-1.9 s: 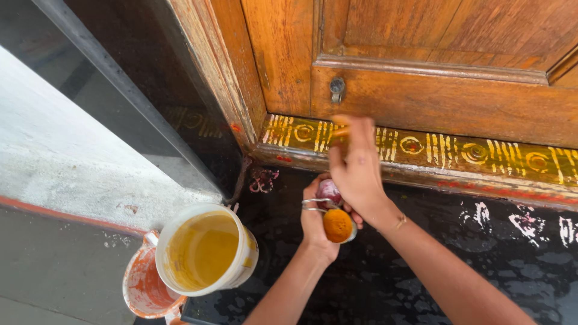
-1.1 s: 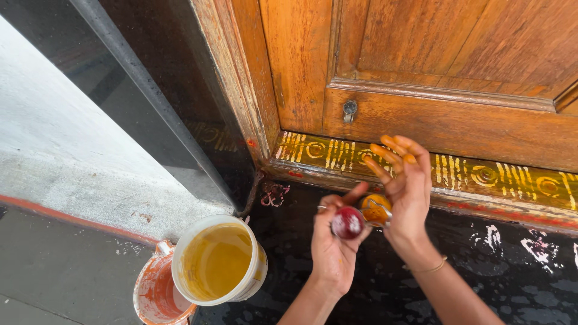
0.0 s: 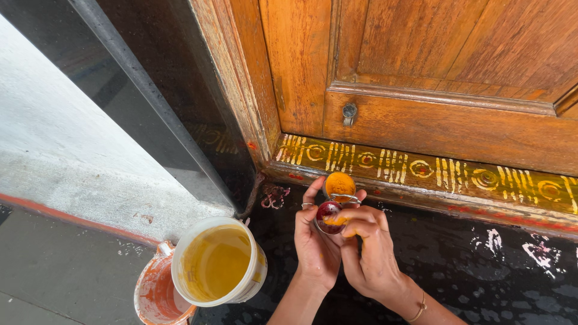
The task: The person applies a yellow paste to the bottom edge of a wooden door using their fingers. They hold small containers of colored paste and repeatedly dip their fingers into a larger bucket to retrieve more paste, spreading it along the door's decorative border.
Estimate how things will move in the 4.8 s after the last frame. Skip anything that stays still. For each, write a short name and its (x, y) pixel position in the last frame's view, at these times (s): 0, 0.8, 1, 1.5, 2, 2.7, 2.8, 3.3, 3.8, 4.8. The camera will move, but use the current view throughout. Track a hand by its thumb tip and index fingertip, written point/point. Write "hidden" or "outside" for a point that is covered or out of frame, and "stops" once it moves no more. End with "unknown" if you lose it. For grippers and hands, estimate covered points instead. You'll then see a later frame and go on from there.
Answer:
small steel twin-cup holder with yellow and red powder: (336, 201) (322, 194) (302, 194) (274, 207) (275, 210) (277, 203) (277, 202) (272, 212) stops
left hand: (315, 205)/(324, 180) (301, 201)/(308, 175) (281, 201)/(287, 176) (259, 209)/(263, 195) (257, 214)/(262, 202) (262, 208)/(266, 191) (264, 209)/(267, 191) (260, 217)/(261, 201) (254, 223)/(257, 204) (254, 223)/(258, 204)
right hand: (348, 234)/(344, 230) (333, 233)/(328, 222) (334, 225)/(337, 202) (294, 183)/(280, 167) (269, 183)/(256, 166) (306, 209)/(296, 199) (300, 226)/(289, 212) (300, 227)/(292, 209) (297, 216)/(288, 197) (304, 215)/(296, 199)

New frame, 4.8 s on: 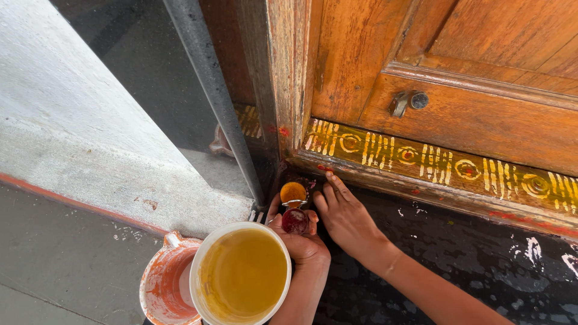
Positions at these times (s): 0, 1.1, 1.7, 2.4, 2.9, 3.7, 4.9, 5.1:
small steel twin-cup holder with yellow and red powder: (294, 209) (346, 212) (349, 215) (377, 218) (420, 187) (479, 178) (496, 194) (500, 201)
left hand: (276, 215)/(279, 193) (331, 213)/(334, 195) (334, 216)/(337, 198) (361, 220)/(365, 201) (404, 181)/(413, 169) (465, 170)/(475, 157) (482, 188)/(490, 170) (487, 194)/(497, 177)
right hand: (334, 210)/(325, 192) (405, 237)/(414, 215) (390, 230)/(401, 213) (397, 269)/(400, 248) (494, 251)/(517, 248) (481, 235)/(508, 232) (546, 254)/outside (540, 247)/(567, 229)

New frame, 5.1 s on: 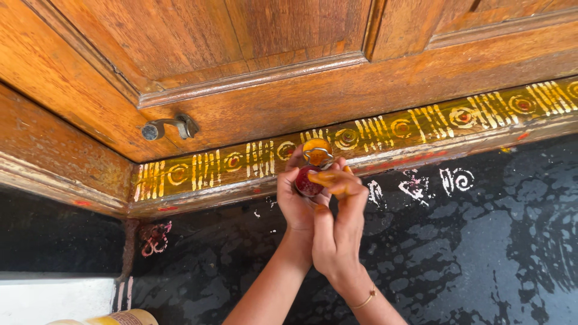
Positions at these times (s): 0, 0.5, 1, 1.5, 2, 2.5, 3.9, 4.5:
small steel twin-cup holder with yellow and red powder: (312, 168) (314, 172) (313, 173) (317, 175) (317, 175) (319, 176) (452, 217) (480, 216)
left hand: (297, 168)/(304, 146) (296, 171)/(305, 153) (296, 173)/(305, 155) (300, 174)/(308, 156) (301, 175)/(310, 156) (303, 175)/(312, 156) (459, 224)/(450, 211) (528, 288)/(540, 252)
right hand: (328, 207)/(332, 184) (371, 202)/(385, 194) (377, 186)/(401, 177) (386, 185)/(410, 174) (403, 181)/(426, 170) (422, 176)/(444, 165) (473, 199)/(479, 202) (493, 207)/(503, 201)

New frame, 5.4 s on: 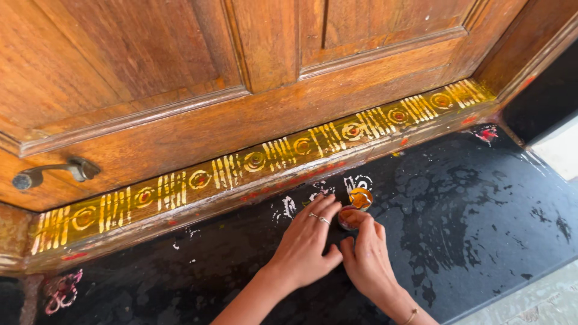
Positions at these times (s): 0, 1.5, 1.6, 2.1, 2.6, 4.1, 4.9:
small steel twin-cup holder with yellow and red powder: (356, 209) (367, 186) (367, 186) (369, 186) (380, 182) (435, 142) (433, 142)
left hand: (336, 247)/(339, 202) (366, 207)/(360, 164) (367, 207)/(360, 165) (371, 206)/(359, 163) (376, 200)/(368, 159) (438, 161)/(426, 122) (438, 162)/(423, 124)
right hand: (345, 242)/(346, 216) (396, 164)/(414, 149) (396, 162)/(413, 147) (406, 200)/(420, 186) (379, 209)/(380, 191) (510, 103)/(537, 89) (498, 108)/(505, 100)

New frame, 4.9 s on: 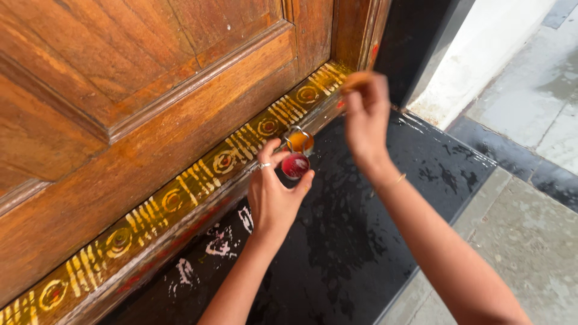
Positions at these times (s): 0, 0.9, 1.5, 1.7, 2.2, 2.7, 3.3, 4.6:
small steel twin-cup holder with yellow and red powder: (297, 154) outside outside outside outside outside outside outside
left hand: (311, 173)/(276, 141) outside/(72, 312) outside outside outside outside outside outside
right hand: (350, 93)/(351, 83) outside outside outside outside outside outside outside

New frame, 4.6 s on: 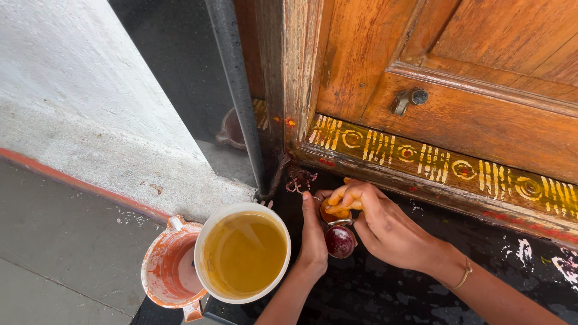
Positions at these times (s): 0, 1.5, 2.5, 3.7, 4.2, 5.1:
small steel twin-cup holder with yellow and red powder: (338, 227) (311, 218) (356, 236) (364, 237) (377, 247) (451, 213)
left hand: (303, 194)/(338, 199) (276, 201)/(300, 194) (327, 201)/(357, 208) (334, 204)/(361, 212) (353, 206)/(381, 222) (444, 167)/(468, 198)
right hand: (357, 217)/(346, 200) (333, 204)/(320, 183) (389, 238)/(387, 217) (388, 224)/(401, 199) (414, 258)/(421, 240) (478, 244)/(505, 240)

